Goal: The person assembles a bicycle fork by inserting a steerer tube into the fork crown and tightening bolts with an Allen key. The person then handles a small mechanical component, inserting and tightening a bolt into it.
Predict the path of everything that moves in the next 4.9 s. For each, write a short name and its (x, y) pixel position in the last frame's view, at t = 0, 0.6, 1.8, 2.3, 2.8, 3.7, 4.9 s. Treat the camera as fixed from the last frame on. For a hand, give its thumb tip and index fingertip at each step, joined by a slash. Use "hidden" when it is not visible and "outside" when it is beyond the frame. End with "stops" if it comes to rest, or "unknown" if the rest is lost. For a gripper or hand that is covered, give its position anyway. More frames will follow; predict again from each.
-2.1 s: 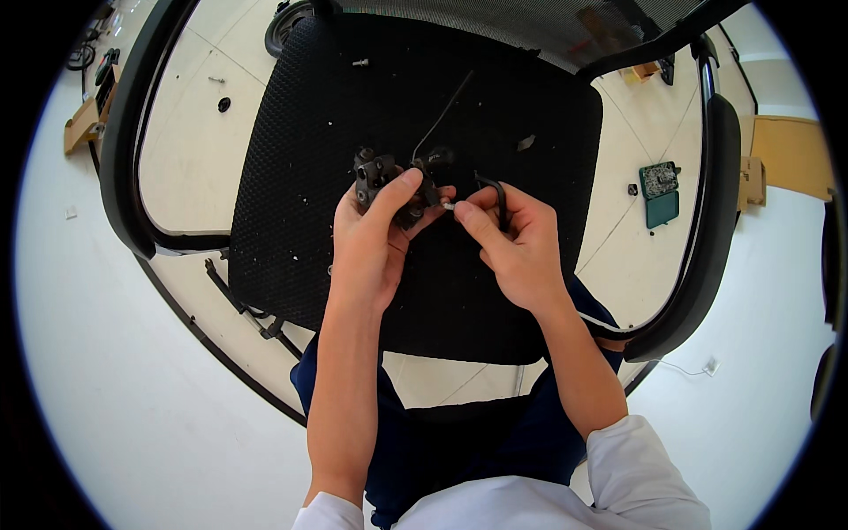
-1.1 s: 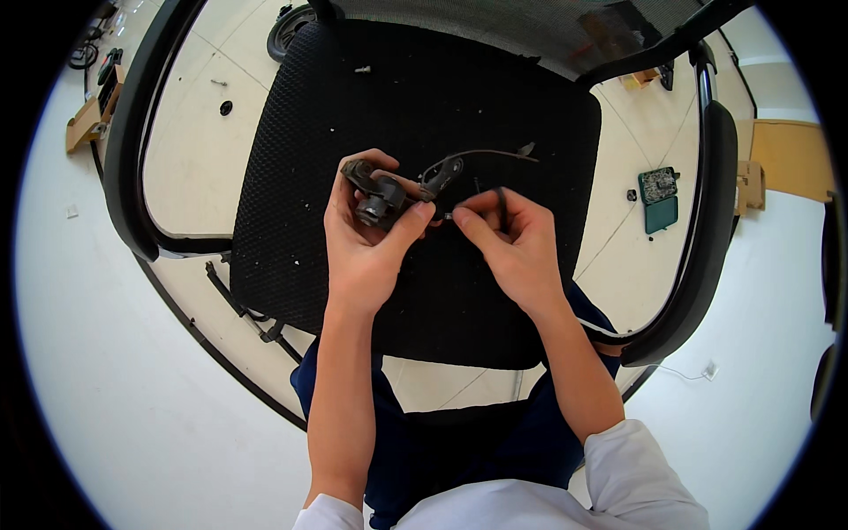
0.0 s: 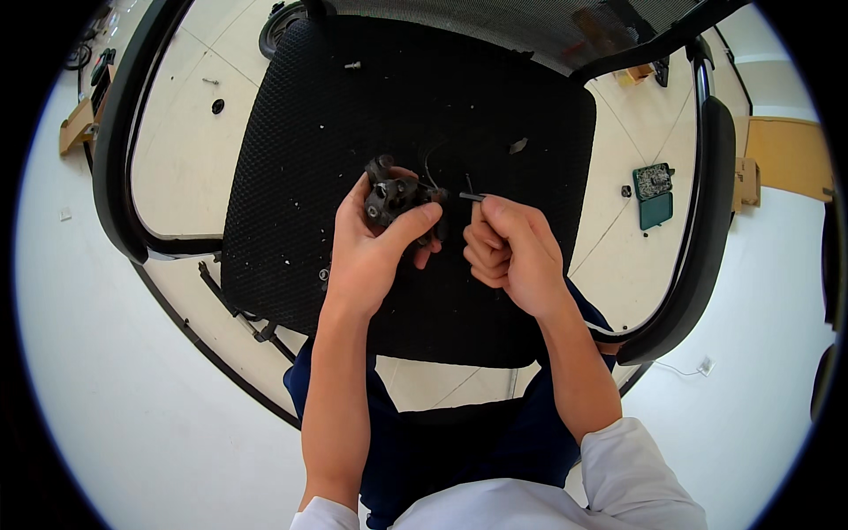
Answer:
black brake caliper body: (394, 196) (400, 201) (386, 205) (397, 215) (392, 222) (385, 228) (422, 295)
black Allen key: (493, 223) (494, 242) (454, 245) (444, 225) (437, 228) (439, 237) (451, 294)
black lever arm with cable: (439, 196) (442, 202) hidden (420, 226) (416, 232) (417, 243) (439, 298)
left hand: (440, 206)/(417, 184) (446, 214)/(418, 189) (428, 178)/(405, 200) (396, 177)/(406, 205) (391, 188)/(400, 207) (407, 191)/(406, 220) (429, 261)/(427, 265)
right hand: (487, 195)/(498, 245) (479, 195)/(499, 244) (443, 220)/(445, 264) (447, 221)/(461, 264) (433, 232)/(442, 242) (441, 238)/(450, 271) (454, 293)/(459, 315)

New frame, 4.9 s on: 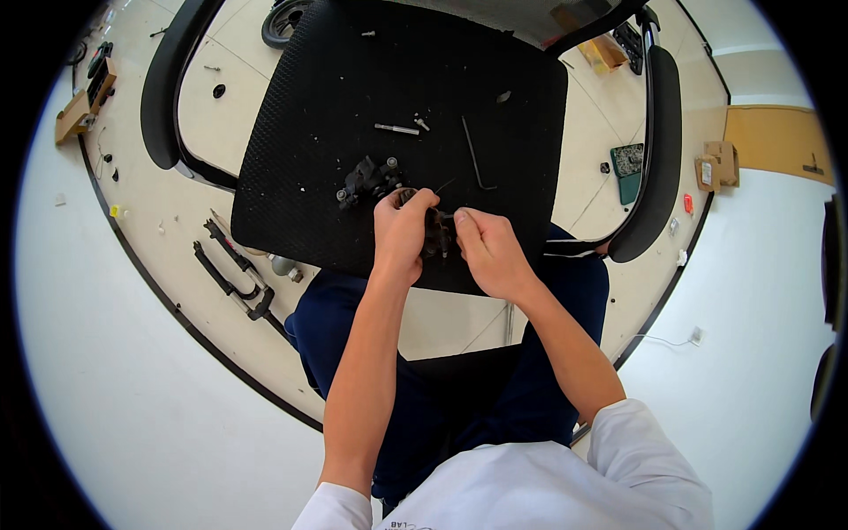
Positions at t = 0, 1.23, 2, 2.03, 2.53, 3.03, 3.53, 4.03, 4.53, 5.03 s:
black brake caliper body: (425, 225) (403, 224) (393, 229) (392, 229) (369, 237) (367, 261) (361, 281) (374, 359) (352, 462) (402, 431)
black Allen key: (453, 219) (463, 265) hidden hidden hidden hidden (460, 304) (481, 401) (501, 484) (498, 479)
black lever arm with cable: (441, 228) hidden hidden hidden hidden hidden (384, 266) (407, 357) (410, 385) (413, 417)
left hand: (432, 193)/(430, 198) (419, 217)/(384, 195) (398, 245)/(381, 200) (394, 248)/(381, 201) (368, 257)/(375, 214) (370, 285)/(384, 236) (400, 346)/(357, 240) (325, 344)/(396, 338) (425, 457)/(335, 415) (320, 411)/(399, 404)
right hand: (457, 215)/(461, 241) (434, 215)/(436, 244) (406, 214)/(417, 231) (403, 216)/(415, 233) (382, 229)/(399, 238) (387, 251)/(403, 253) (413, 242)/(456, 281) (434, 356)/(429, 372) (459, 431)/(478, 467) (458, 471)/(459, 461)

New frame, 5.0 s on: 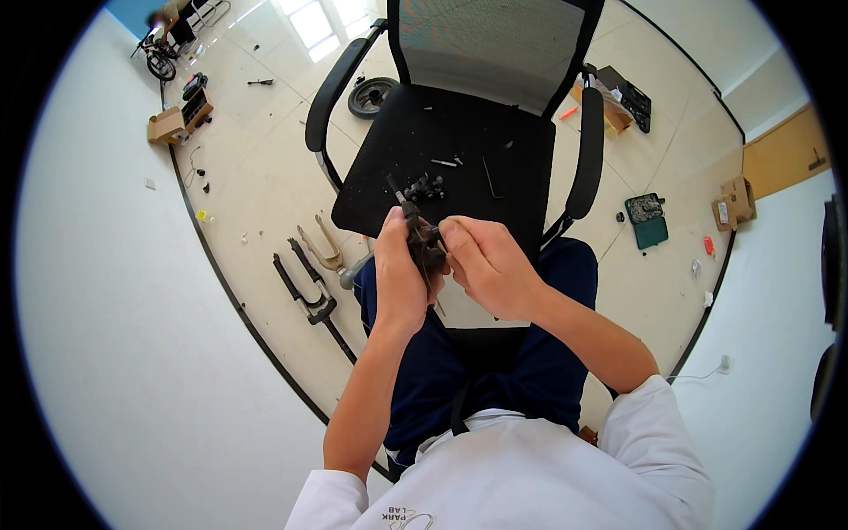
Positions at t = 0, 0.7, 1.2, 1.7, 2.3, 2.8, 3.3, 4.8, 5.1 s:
black brake caliper body: (424, 248) (436, 273) (448, 325) (442, 276) (429, 266) (408, 275) (407, 269) (449, 199) (449, 199)
black Allen key: (474, 276) (462, 257) (475, 296) (487, 255) (458, 272) (497, 257) (519, 254) (504, 216) (495, 207)
black lever arm with cable: (431, 235) (440, 245) (455, 303) (444, 253) (444, 260) (480, 227) (481, 224) hidden hidden
left hand: (391, 212)/(425, 229) (424, 233)/(448, 282) (457, 289)/(469, 332) (404, 264)/(457, 267) (420, 226)/(422, 242) (410, 231)/(411, 249) (390, 230)/(400, 243) (440, 117)/(431, 123) (437, 176)/(433, 176)
right hand: (445, 228)/(451, 260) (454, 268)/(482, 260) (468, 306)/(478, 278) (465, 263)/(465, 246) (451, 285)/(463, 286) (493, 273)/(519, 273) (512, 224)/(515, 259) (497, 182)/(507, 202) (490, 183)/(499, 203)

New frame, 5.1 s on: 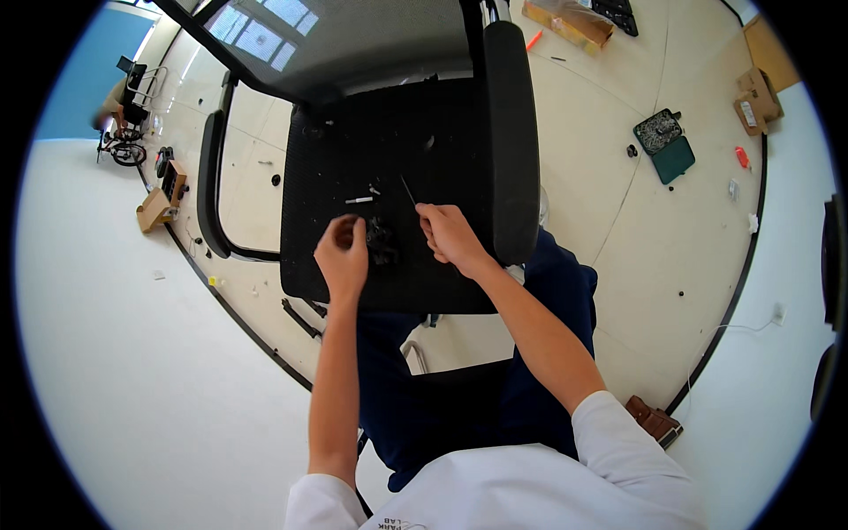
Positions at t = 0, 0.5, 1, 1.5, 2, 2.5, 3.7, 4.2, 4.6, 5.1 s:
black Allen key: (433, 236) (420, 236) (424, 230) (431, 233) (431, 233) (444, 215) (435, 231) (434, 225) (436, 234) (430, 244)
left hand: (357, 219)/(356, 218) (397, 251)/(378, 243) (386, 243)/(388, 243) (332, 271)/(365, 241) (339, 248)/(361, 241) (379, 243)/(375, 252) (377, 236)/(372, 220) (376, 238)/(363, 219) (357, 238)/(374, 232) (365, 239)/(384, 232)
right hand: (420, 205)/(436, 230) (399, 238)/(408, 240) (400, 243)/(410, 242) (404, 250)/(416, 236) (404, 251)/(416, 237) (425, 214)/(427, 224) (413, 225)/(413, 241) (407, 228)/(413, 237) (428, 205)/(436, 241) (414, 215)/(434, 245)

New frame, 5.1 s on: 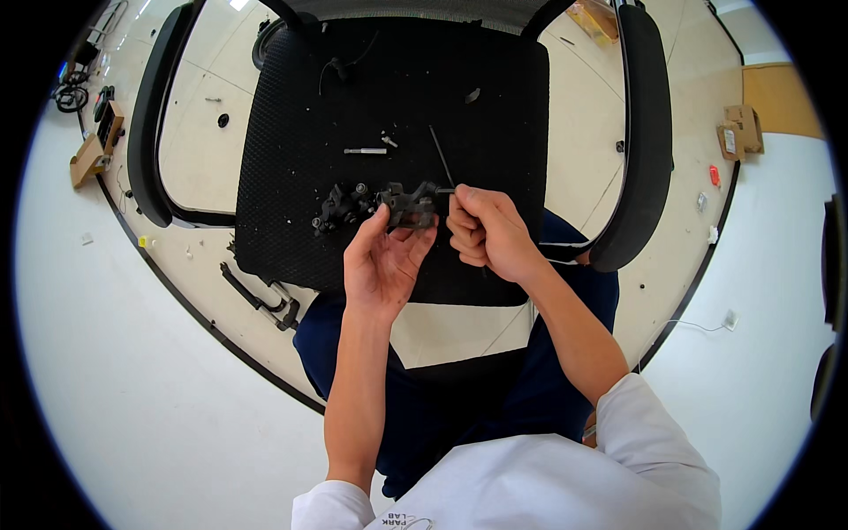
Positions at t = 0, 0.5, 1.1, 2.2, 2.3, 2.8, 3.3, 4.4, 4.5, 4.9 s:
black brake caliper body: (409, 207) (411, 213) (415, 222) (409, 217) (411, 218) (411, 227) (378, 222) (402, 209) (404, 210) (408, 221)
black Allen key: (474, 225) (466, 225) (474, 227) (478, 197) (481, 196) (473, 199) (497, 176) (457, 214) (457, 216) (478, 190)
left hand: (377, 206)/(403, 200) (394, 217)/(402, 199) (429, 242)/(413, 204) (417, 228)/(414, 203) (420, 226)/(416, 204) (421, 240)/(416, 217) (407, 228)/(389, 211) (420, 222)/(411, 213) (423, 220)/(416, 214) (423, 237)/(413, 222)
right hand: (459, 185)/(478, 227) (461, 184)/(478, 227) (459, 181)/(463, 209) (441, 191)/(439, 197) (443, 191)/(441, 195) (442, 206)/(439, 209) (451, 178)/(459, 172) (441, 191)/(431, 214) (440, 194)/(433, 216) (458, 185)/(466, 187)

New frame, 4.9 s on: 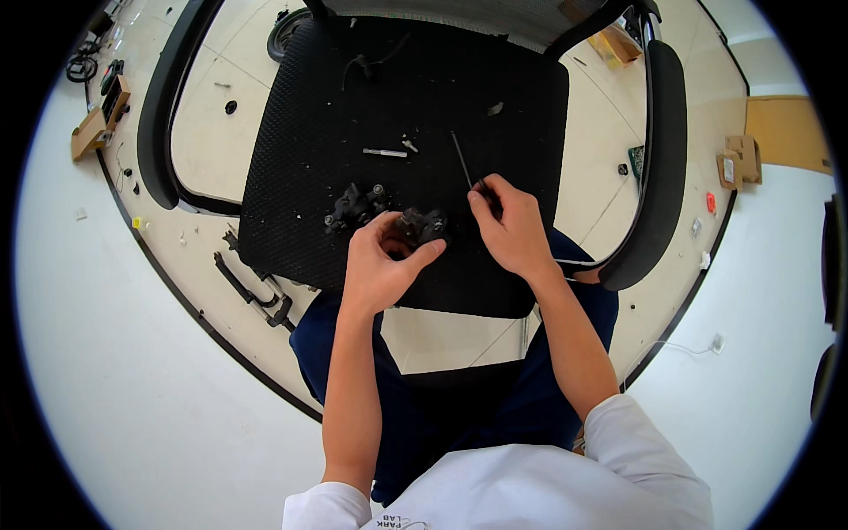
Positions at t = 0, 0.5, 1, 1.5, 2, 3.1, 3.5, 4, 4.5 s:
black brake caliper body: (420, 227) (422, 230) (424, 216) (397, 188) (403, 182) (432, 191) (445, 199) (444, 209) (437, 210)
black Allen key: (492, 201) (429, 147) (477, 178) (493, 172) (483, 178) (488, 172) (495, 178) (485, 189) (477, 191)
small silver bolt: (409, 146) (407, 145) (447, 178) (462, 165) (440, 173) (441, 171) (452, 184) hidden hidden
left hand: (435, 244)/(425, 228) (438, 235)/(420, 216) (415, 228)/(409, 198) (400, 194)/(407, 165) (404, 185)/(407, 157) (437, 208)/(428, 191) (462, 216)/(447, 209) (465, 219)/(441, 216) (450, 221)/(435, 210)
right hand: (472, 195)/(479, 198) (420, 146)/(421, 135) (447, 185)/(451, 179) (459, 170)/(462, 169) (444, 182)/(443, 173) (449, 180)/(455, 175) (458, 183)/(459, 179) (450, 186)/(463, 194) (447, 189)/(458, 191)

